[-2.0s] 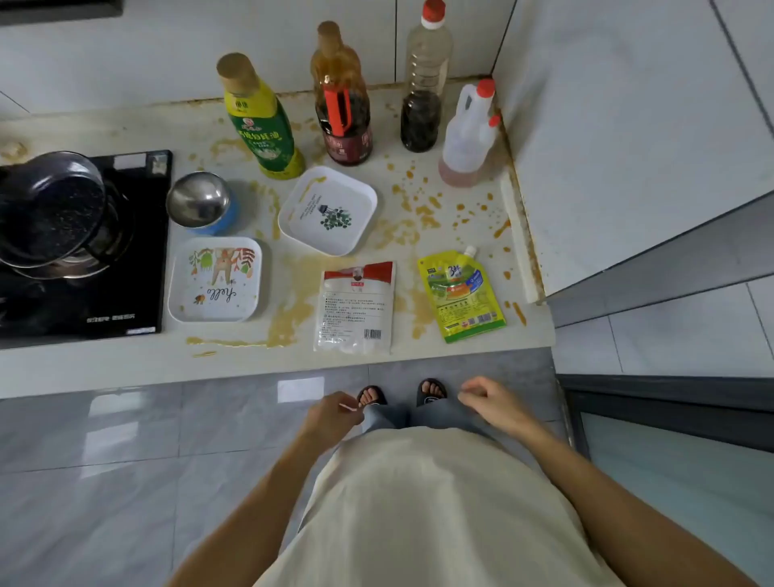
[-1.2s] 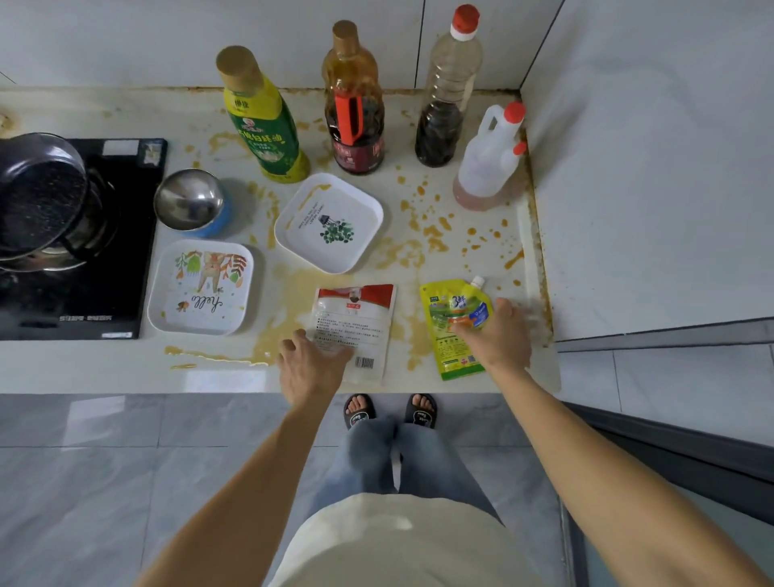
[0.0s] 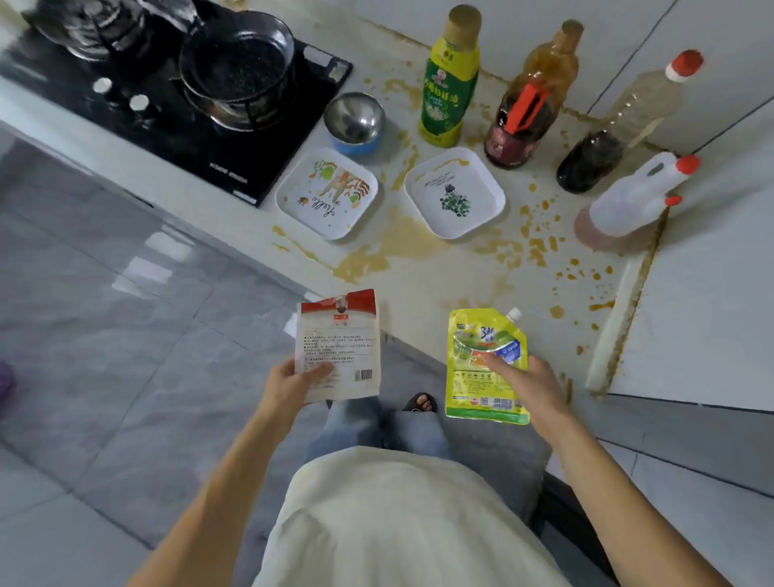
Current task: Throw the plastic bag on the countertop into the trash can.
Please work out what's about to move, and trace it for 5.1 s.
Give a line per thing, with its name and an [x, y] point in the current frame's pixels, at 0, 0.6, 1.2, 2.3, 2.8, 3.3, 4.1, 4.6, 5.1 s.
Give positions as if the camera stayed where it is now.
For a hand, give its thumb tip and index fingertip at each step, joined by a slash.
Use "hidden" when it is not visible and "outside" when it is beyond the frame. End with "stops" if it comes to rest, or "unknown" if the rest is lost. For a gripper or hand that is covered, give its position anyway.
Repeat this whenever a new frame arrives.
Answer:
white and red plastic bag: [339, 346] [166, 474] [39, 422] outside outside outside outside outside outside
yellow-green spouted pouch: [487, 364] [275, 347] [169, 281] outside outside outside outside outside outside
left hand: [328, 370]/[326, 362] [168, 497]/[163, 491] [40, 439]/[38, 436] outside outside outside outside outside outside
right hand: [483, 354]/[485, 359] [260, 349]/[270, 347] [151, 286]/[160, 283] outside outside outside outside outside outside

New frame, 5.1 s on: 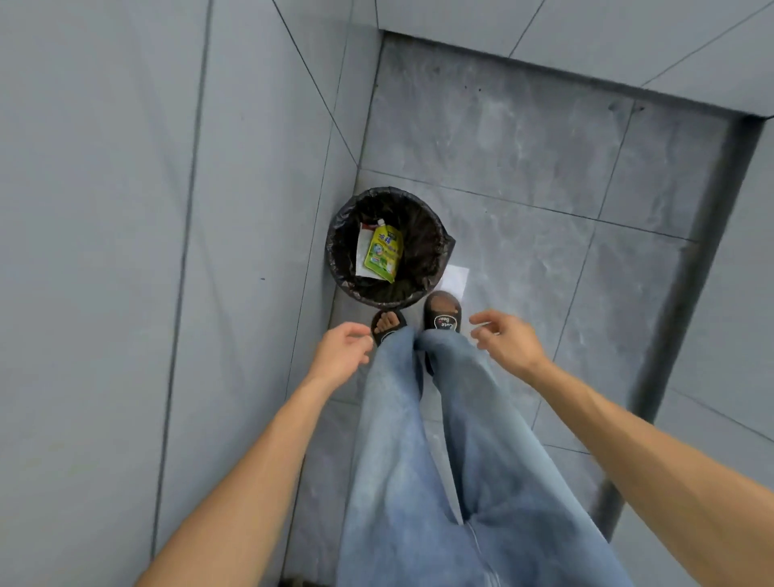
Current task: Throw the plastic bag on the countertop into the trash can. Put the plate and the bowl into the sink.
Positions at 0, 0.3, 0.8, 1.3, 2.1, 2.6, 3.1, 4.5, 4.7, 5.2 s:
left hand: [367, 341]/[370, 333] [360, 418]/[363, 408] [329, 454]/[336, 450] [547, 514]/[538, 494] outside outside outside outside outside outside
right hand: [480, 333]/[471, 327] [552, 412]/[539, 404] [644, 523]/[628, 504] outside outside outside outside outside outside outside

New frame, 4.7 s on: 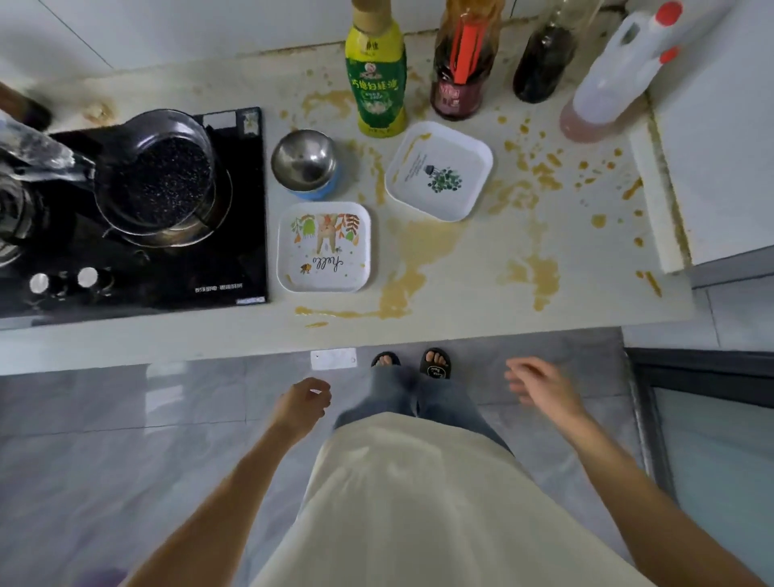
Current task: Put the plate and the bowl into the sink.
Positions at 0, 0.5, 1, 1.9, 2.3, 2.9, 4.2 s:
white square 'hello' plate: [324, 247] [324, 247] [327, 247] [372, 237] [398, 248] [428, 259] [405, 298]
white square plate with plant print: [439, 171] [439, 171] [439, 171] [446, 244] [456, 227] hidden hidden
steel bowl with blue outside: [305, 163] [305, 163] [305, 163] [305, 163] [305, 163] [305, 163] [249, 387]
left hand: [320, 399]/[328, 396] [276, 279]/[273, 273] [279, 247]/[278, 252] [313, 230]/[321, 250] [334, 234]/[338, 254] [291, 194]/[297, 210] [254, 412]/[255, 404]
right hand: [514, 367]/[507, 368] [475, 206]/[474, 204] [479, 177]/[490, 183] [461, 217]/[453, 249] [430, 237]/[438, 245] [465, 249]/[459, 244] [430, 280]/[418, 278]

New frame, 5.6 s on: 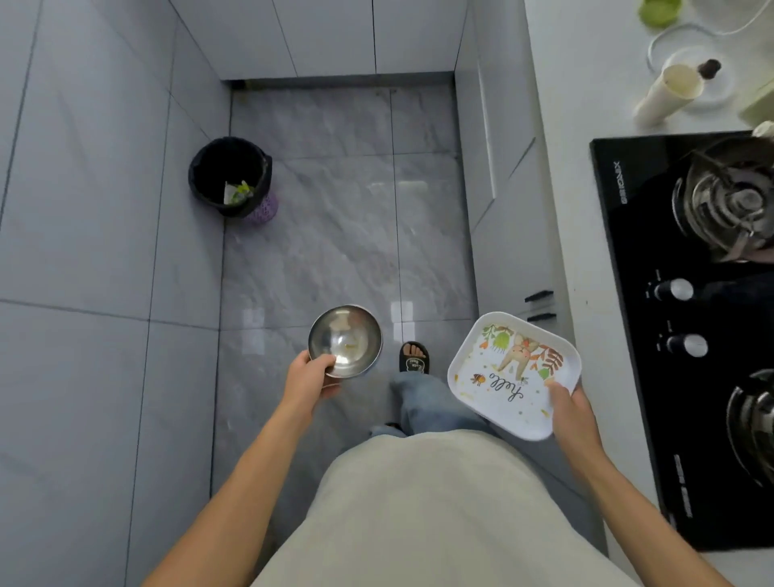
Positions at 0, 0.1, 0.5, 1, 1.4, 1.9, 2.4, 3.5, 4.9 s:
white square 'hello' plate: [514, 375] [504, 337] [434, 197] [419, 118] [423, 53] outside outside outside outside
steel bowl with blue outside: [345, 341] [335, 323] [281, 275] [261, 102] [271, 4] outside outside outside outside
left hand: [332, 362]/[333, 358] [323, 347]/[324, 345] [274, 305]/[276, 305] [255, 137]/[255, 138] [264, 46]/[258, 41] [230, 28]/[233, 34] outside outside outside
right hand: [552, 388]/[537, 370] [541, 347]/[522, 332] [468, 193]/[459, 191] [448, 113]/[443, 114] [448, 45]/[445, 52] outside outside outside outside

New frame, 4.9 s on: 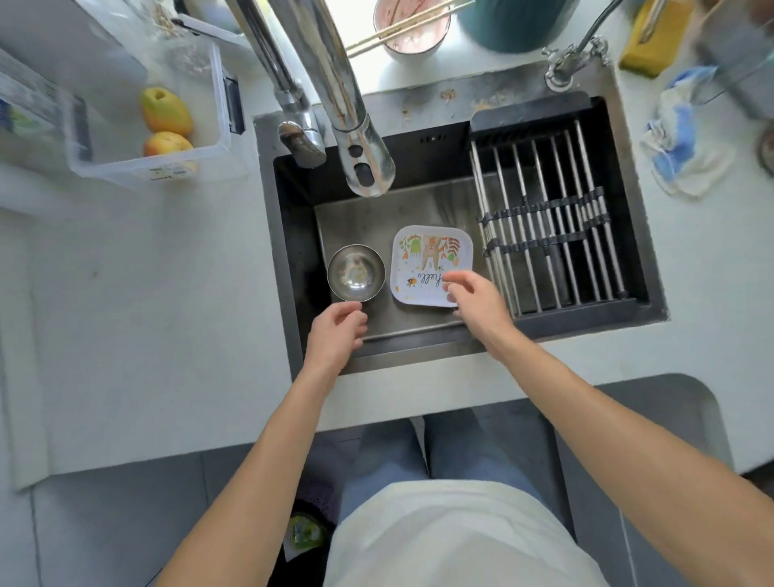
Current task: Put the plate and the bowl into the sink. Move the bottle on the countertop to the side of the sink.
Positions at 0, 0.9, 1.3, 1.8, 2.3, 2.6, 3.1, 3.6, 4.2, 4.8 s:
left hand: [360, 315]/[361, 303] [386, 435]/[382, 441] [472, 515]/[455, 520] outside outside outside outside outside outside outside
right hand: [455, 286]/[443, 275] [519, 559]/[507, 554] outside outside outside outside outside outside outside outside

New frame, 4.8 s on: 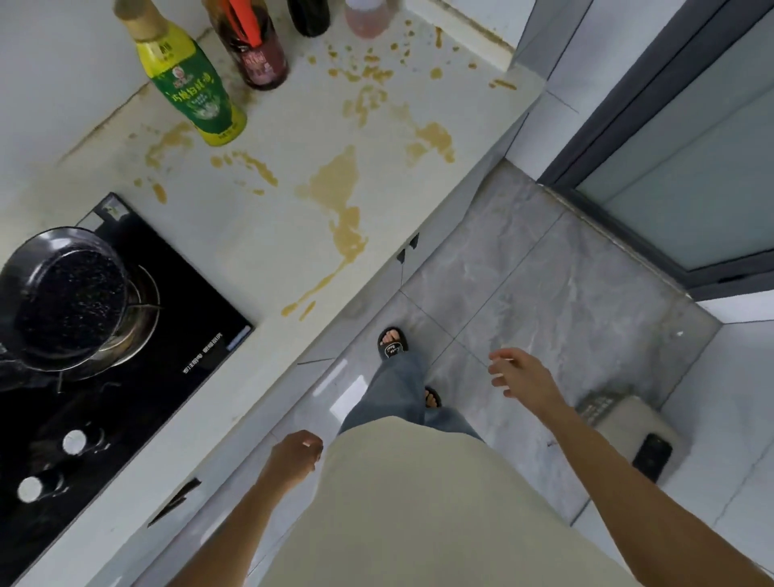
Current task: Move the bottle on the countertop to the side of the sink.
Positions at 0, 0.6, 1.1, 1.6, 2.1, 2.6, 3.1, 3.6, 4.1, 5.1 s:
yellow bottle with green label: [189, 80] [189, 80] [189, 80] [189, 80] [182, 80] [163, 57] [191, 109] [248, 230] [295, 344] outside
dark sauce bottle with red handle: [247, 36] [247, 36] [247, 36] [247, 36] [243, 22] [244, 13] [298, 19] [383, 138] [399, 193] [275, 420]
left hand: [309, 452]/[310, 448] [340, 325]/[352, 327] [327, 266]/[331, 256] [209, 111]/[181, 128] [214, 90]/[168, 88] [200, 60]/[169, 58] [228, 106]/[195, 117] [280, 219]/[249, 234] [319, 324]/[284, 348] outside
right hand: [496, 363]/[491, 360] [518, 316]/[512, 318] [416, 146]/[410, 147] [271, 11]/[280, 6] [226, 31]/outside [219, 18]/outside [268, 19]/outside [352, 135]/[356, 104] [390, 206]/[362, 168] [282, 496]/[233, 490]

